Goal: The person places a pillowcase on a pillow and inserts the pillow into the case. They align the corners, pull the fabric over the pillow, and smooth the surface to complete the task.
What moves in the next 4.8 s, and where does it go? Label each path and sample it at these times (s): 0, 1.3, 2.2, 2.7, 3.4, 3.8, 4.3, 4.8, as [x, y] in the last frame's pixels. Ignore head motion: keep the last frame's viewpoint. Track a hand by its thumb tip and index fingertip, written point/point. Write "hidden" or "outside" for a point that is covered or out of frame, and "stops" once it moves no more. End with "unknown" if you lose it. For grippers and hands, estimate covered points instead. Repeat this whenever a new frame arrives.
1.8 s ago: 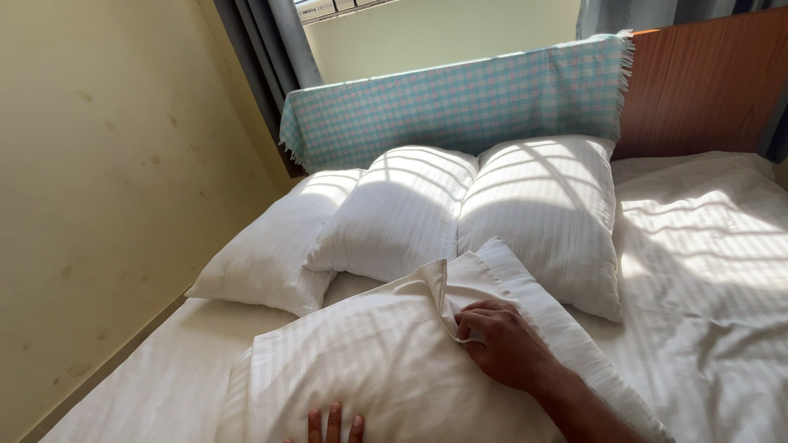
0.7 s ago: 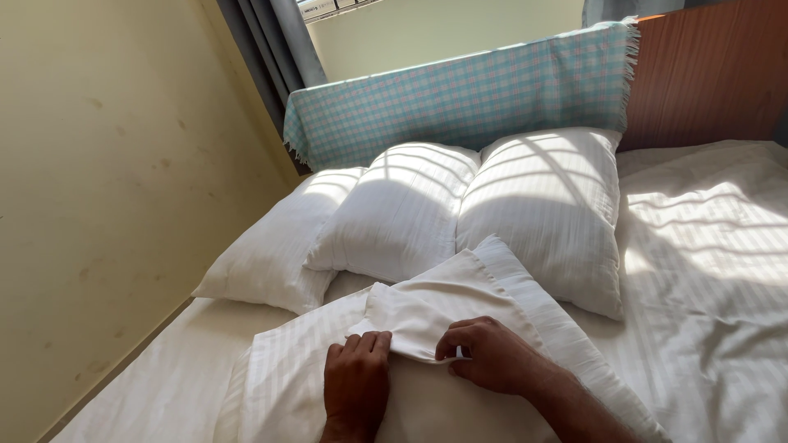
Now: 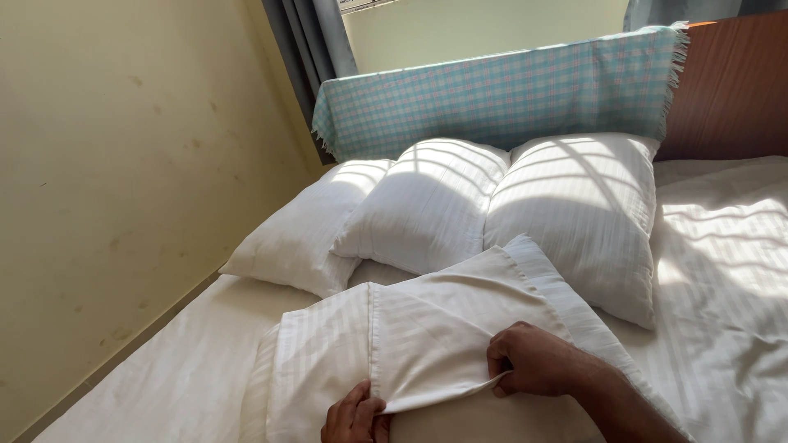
white striped pillowcase: [419, 363] [421, 339] [420, 338] [414, 351] [407, 358] [404, 363] [408, 363] [400, 365]
left hand: [379, 411]/[379, 401] [420, 399]/[414, 381] [402, 399]/[409, 376] [374, 371]/[368, 355] [348, 360]/[338, 359] [318, 353]/[309, 356] [277, 353]/[268, 356] [248, 358]/[239, 362]
right hand: [501, 397]/[504, 384] [428, 392]/[420, 369] [419, 399]/[422, 375] [435, 365]/[435, 363] [445, 363]/[453, 350] [458, 362]/[484, 345] [517, 349]/[526, 339] [542, 336]/[531, 321]

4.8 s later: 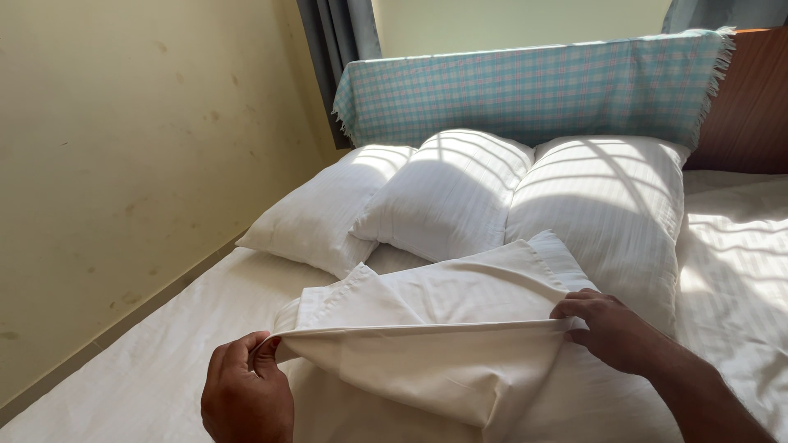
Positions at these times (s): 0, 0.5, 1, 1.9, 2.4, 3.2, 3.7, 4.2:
white striped pillowcase: [425, 354] [413, 346] [392, 349] [391, 361] [409, 350] [395, 254] [391, 181] [383, 160]
left hand: [275, 335]/[265, 339] [220, 337]/[217, 338] [181, 347]/[178, 357] [169, 356]/[167, 366] [170, 351]/[170, 361] [114, 200]/[120, 197] [35, 72]/[45, 82] [77, 85]/[85, 85]
right hand: [566, 336]/[555, 320] [553, 303]/[553, 297] [543, 317]/[554, 306] [565, 318]/[570, 313] [633, 249]/[625, 253] [673, 51]/[679, 68] outside outside

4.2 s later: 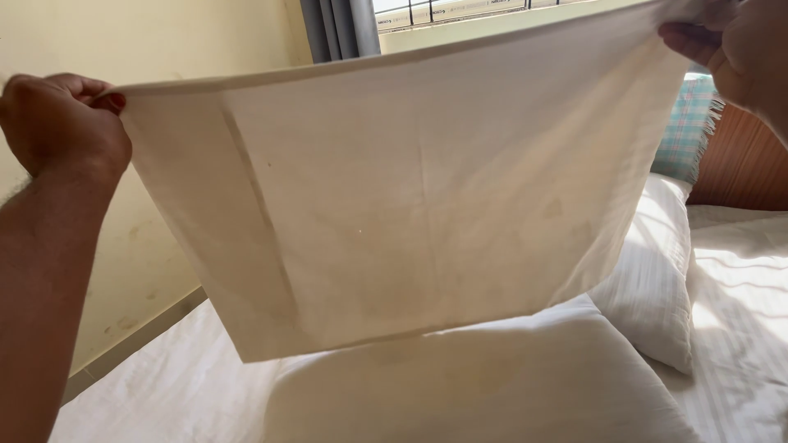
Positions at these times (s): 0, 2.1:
white striped pillowcase: [400, 203] [450, 394]
left hand: [103, 127]/[111, 127] outside
right hand: outside [609, 370]/[634, 391]

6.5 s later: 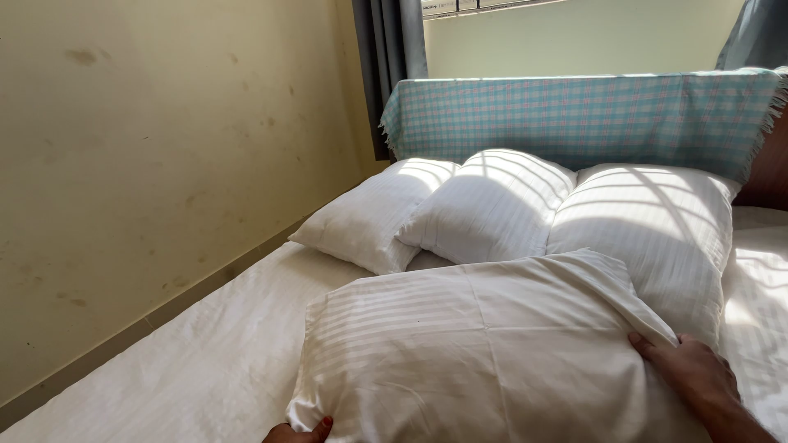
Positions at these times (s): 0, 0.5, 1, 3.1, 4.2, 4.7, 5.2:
white striped pillowcase: [486, 351] [489, 353] [485, 352] [423, 318] [232, 96] [316, 208] [430, 317]
right hand: [632, 335]/[675, 345] [688, 400]/[699, 405] [680, 413]/[694, 405] [438, 191]/[429, 181] outside [468, 309]/[460, 293] unknown

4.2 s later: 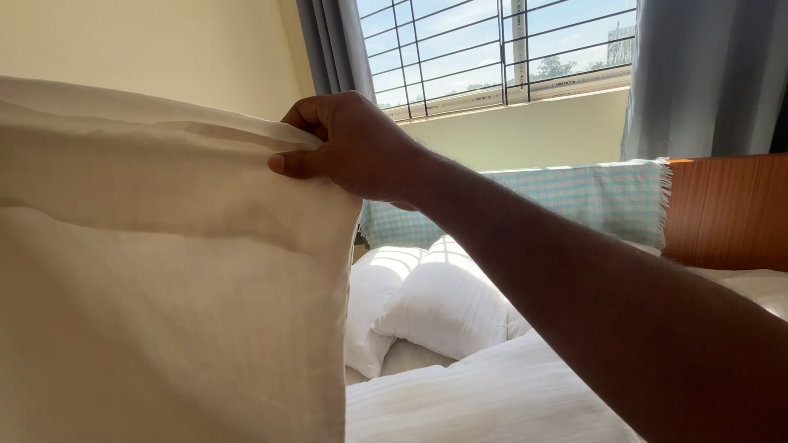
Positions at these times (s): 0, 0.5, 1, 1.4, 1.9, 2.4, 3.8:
white striped pillowcase: [172, 277] [266, 329] [397, 416] [384, 442] outside outside hidden
right hand: [285, 178]/[294, 162] [414, 415]/[411, 395] unknown

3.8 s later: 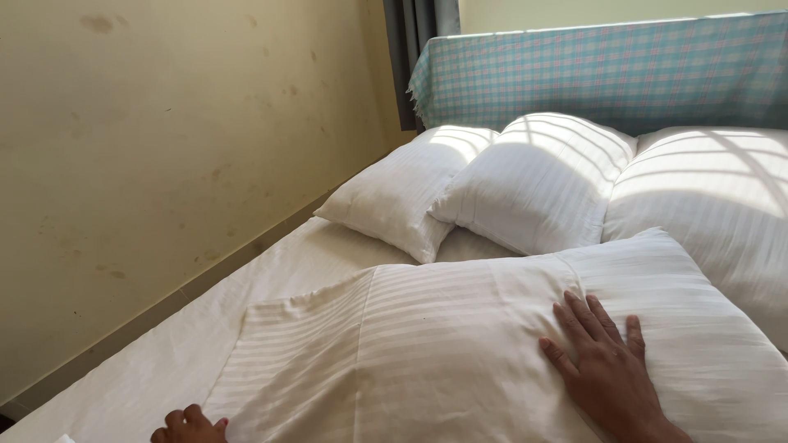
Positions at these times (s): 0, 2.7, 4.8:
white striped pillowcase: hidden [443, 363] [458, 356]
right hand: [545, 345]/[558, 303] [751, 298]/[775, 280] [648, 288]/[653, 288]

